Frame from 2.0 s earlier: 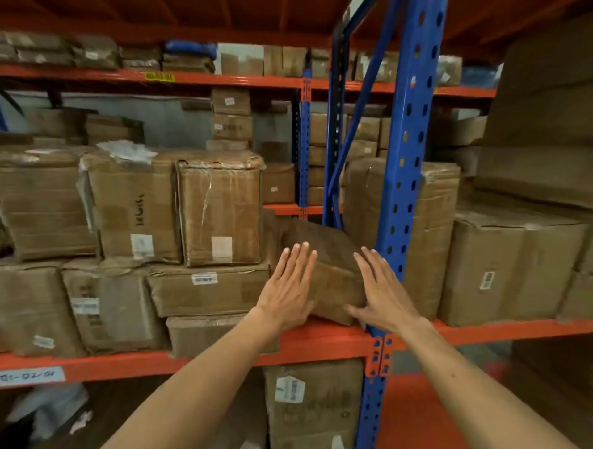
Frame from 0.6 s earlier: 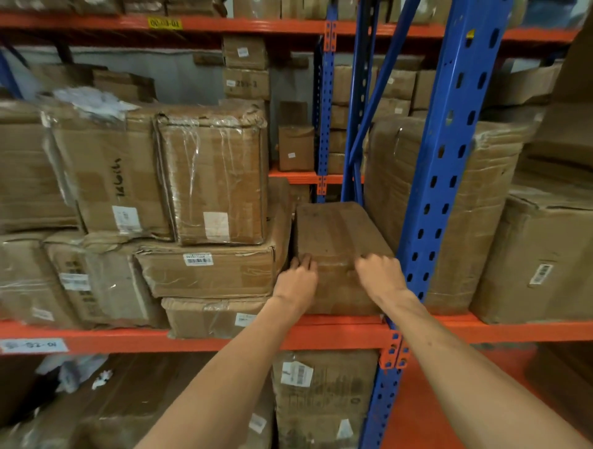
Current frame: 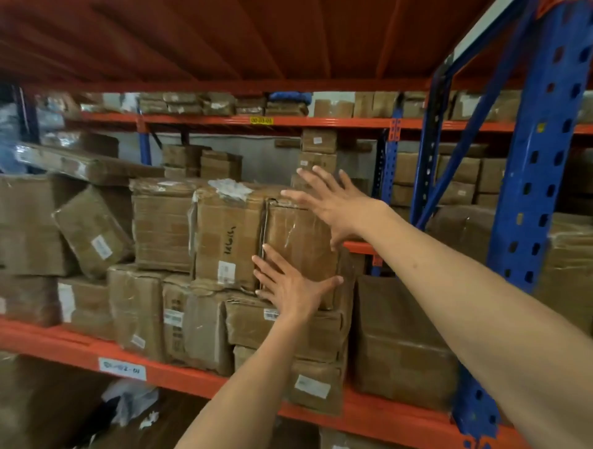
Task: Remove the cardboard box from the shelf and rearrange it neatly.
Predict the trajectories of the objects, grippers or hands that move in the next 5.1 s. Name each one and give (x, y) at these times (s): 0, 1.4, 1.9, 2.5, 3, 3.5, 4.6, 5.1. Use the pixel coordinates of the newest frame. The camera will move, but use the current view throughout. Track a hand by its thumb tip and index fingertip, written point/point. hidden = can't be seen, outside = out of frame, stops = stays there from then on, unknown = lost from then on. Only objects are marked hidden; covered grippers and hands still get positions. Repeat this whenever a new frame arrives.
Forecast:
taped cardboard box with white label: (301, 245) (380, 255) (413, 296) (412, 293) (408, 302) stops
cardboard box marked 'lebih': (229, 236) (229, 236) (229, 236) (229, 236) (229, 236) (230, 234) (328, 213) (420, 212)
left hand: (343, 276)/(262, 246) (361, 272)/(340, 243) (381, 306)/(365, 280) (381, 302)/(359, 289) (293, 248)/(256, 218) (250, 277)/(185, 242) (297, 248)/(304, 178) (385, 250)/(404, 176)
right hand: (337, 246)/(287, 187) (401, 256)/(430, 226) (429, 316)/(473, 316) (438, 310)/(459, 307) (337, 236)/(349, 203) (225, 250)/(213, 183) (333, 261)/(330, 182) (436, 264)/(438, 175)

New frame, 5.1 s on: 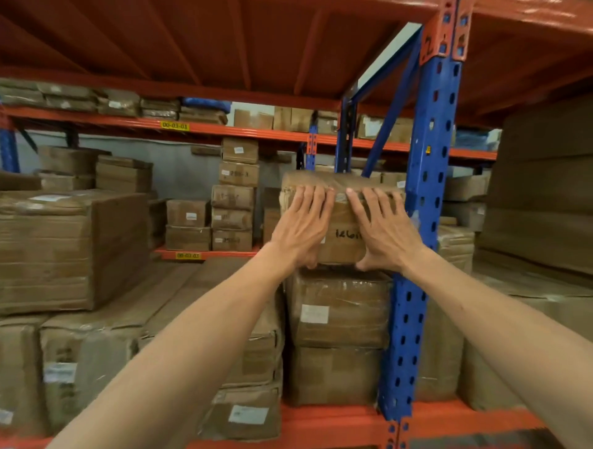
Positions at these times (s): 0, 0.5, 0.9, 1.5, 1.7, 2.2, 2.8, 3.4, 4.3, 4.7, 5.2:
cardboard box marked 'lebih': (341, 222) (336, 245) (333, 243) (350, 246) (350, 246) (350, 246) (350, 246) (350, 246) (350, 246) hidden hidden
creased tape-wrapped cardboard box: (65, 250) (65, 250) (65, 250) (65, 250) (65, 250) (84, 257) (114, 241) (259, 260) (266, 278) (273, 277) (273, 277)
left hand: (314, 262)/(327, 190) (323, 282)/(333, 210) (326, 276)/(332, 208) (162, 270)/(90, 202) (84, 283)/outside (93, 292)/outside (66, 294)/(3, 223) (182, 298)/(193, 226) (197, 339)/(214, 258) (43, 262)/(3, 190) outside
right hand: (359, 270)/(355, 190) (360, 287)/(358, 213) (358, 286)/(358, 210) (239, 271)/(242, 201) (155, 275)/(137, 197) (60, 236)/outside (103, 249)/(44, 193) (230, 314)/(242, 227) (238, 337)/(256, 253) (107, 273)/(133, 205) outside

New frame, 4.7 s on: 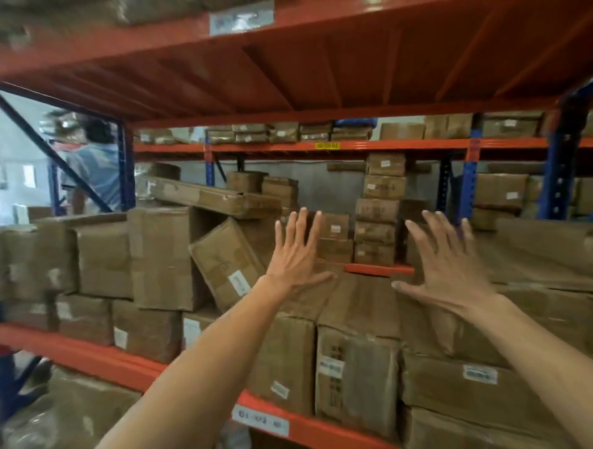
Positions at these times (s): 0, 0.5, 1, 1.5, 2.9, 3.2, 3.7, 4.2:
flat cardboard box marked 6492: (211, 198) (194, 196) (200, 198) (191, 199) (523, 257) (513, 255) (435, 241) (435, 241)
left hand: (336, 271)/(316, 212) (206, 213)/(223, 172) (180, 215)/(188, 184) (183, 198)/(169, 185) (468, 231)/(457, 232) (461, 230)/(450, 232) (366, 221)/(343, 213) (212, 264)/(196, 219)
right hand: (393, 287)/(412, 225) (266, 235)/(269, 195) (229, 222)/(242, 182) (213, 202)/(233, 193) outside outside (480, 210)/(503, 196) (237, 268)/(247, 228)

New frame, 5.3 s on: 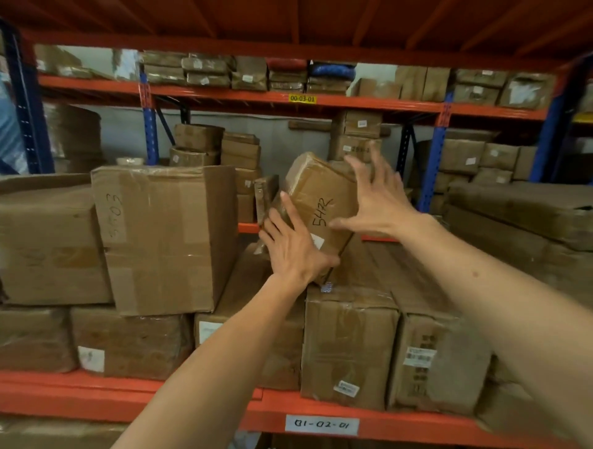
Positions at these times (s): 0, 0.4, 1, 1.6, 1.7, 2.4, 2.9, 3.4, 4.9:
cardboard box marked 5472: (317, 208) (331, 221) (416, 238) (397, 250) (395, 251) (420, 245) stops
large cardboard box marked 3503: (162, 239) (162, 239) (162, 239) (162, 239) (162, 239) (162, 239) (153, 239) (188, 237) (242, 260)
left hand: (343, 257)/(279, 194) (351, 273)/(321, 192) (415, 297)/(437, 211) (441, 318)/(482, 232) (441, 322)/(478, 233) (310, 273)/(241, 213) (210, 265)/(110, 253) (114, 270)/(130, 298) (170, 218)/(182, 224)
right hand: (329, 225)/(346, 157) (391, 231)/(345, 183) (492, 301)/(475, 210) (510, 330)/(513, 241) (508, 331)/(512, 243) (387, 255)/(389, 195) (147, 225)/(140, 156) (179, 231)/(206, 169) (265, 236)/(310, 202)

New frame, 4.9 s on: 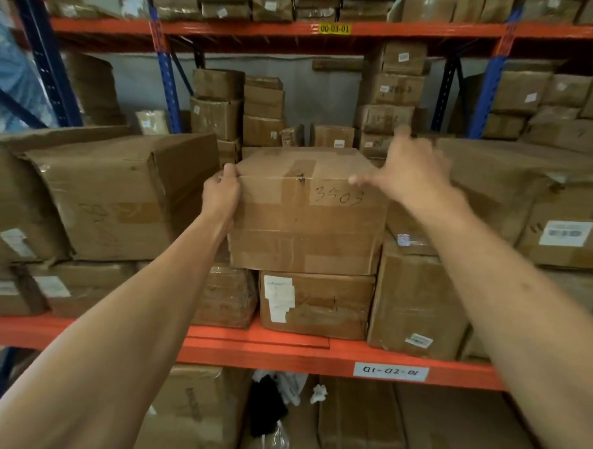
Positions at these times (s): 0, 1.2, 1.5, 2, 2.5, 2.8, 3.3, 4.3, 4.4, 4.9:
crumpled cardboard box marked 28: (125, 197) (125, 197) (125, 197) (105, 199) (137, 191) (149, 184) (183, 198) (189, 190) stops
narrow cardboard box with torn label: (30, 204) (30, 204) (30, 204) (30, 204) (30, 204) (30, 204) (30, 204) (30, 204) (30, 204) (19, 191)
left hand: (231, 168)/(240, 175) (266, 199)/(233, 154) (139, 206)/(52, 184) (123, 237)/(46, 201) (130, 224)/(66, 185) (129, 214)/(99, 165) (146, 213)/(153, 152) (34, 224)/outside (29, 227)/outside (66, 240)/outside
right hand: (342, 185)/(391, 144) (303, 213)/(321, 165) (182, 198)/(185, 129) (115, 217)/(81, 137) (145, 209)/(155, 147) (150, 205)/(181, 149) (164, 229)/(232, 220) (27, 177)/outside (11, 181)/outside (27, 183)/outside

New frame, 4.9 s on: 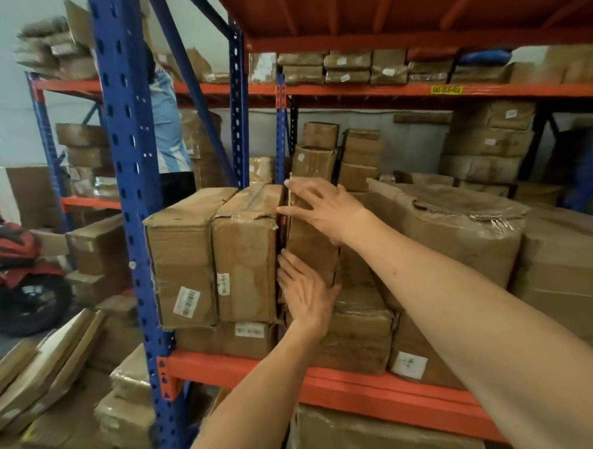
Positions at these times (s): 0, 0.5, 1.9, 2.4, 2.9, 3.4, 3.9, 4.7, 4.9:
narrow cardboard box with torn label: (310, 241) (336, 256) (329, 275) stops
narrow cardboard box with small barcode: (247, 259) (247, 259) (248, 259) (248, 256) (259, 237) (269, 219) (313, 177) (333, 226) (334, 224)
left hand: (342, 289)/(280, 253) (310, 289)/(324, 244) (265, 312)/(205, 293) (281, 307)/(220, 288) (279, 290)/(223, 247) (280, 266)/(224, 213) (288, 223)/(284, 146) (302, 266)/(320, 200) (302, 263)/(319, 198)
right hand: (336, 235)/(281, 200) (358, 298)/(367, 248) (300, 259)/(264, 228) (260, 245)/(212, 233) (285, 217)/(235, 191) (297, 210)/(250, 184) (345, 195)/(333, 133) (353, 275)/(361, 201) (351, 271)/(358, 199)

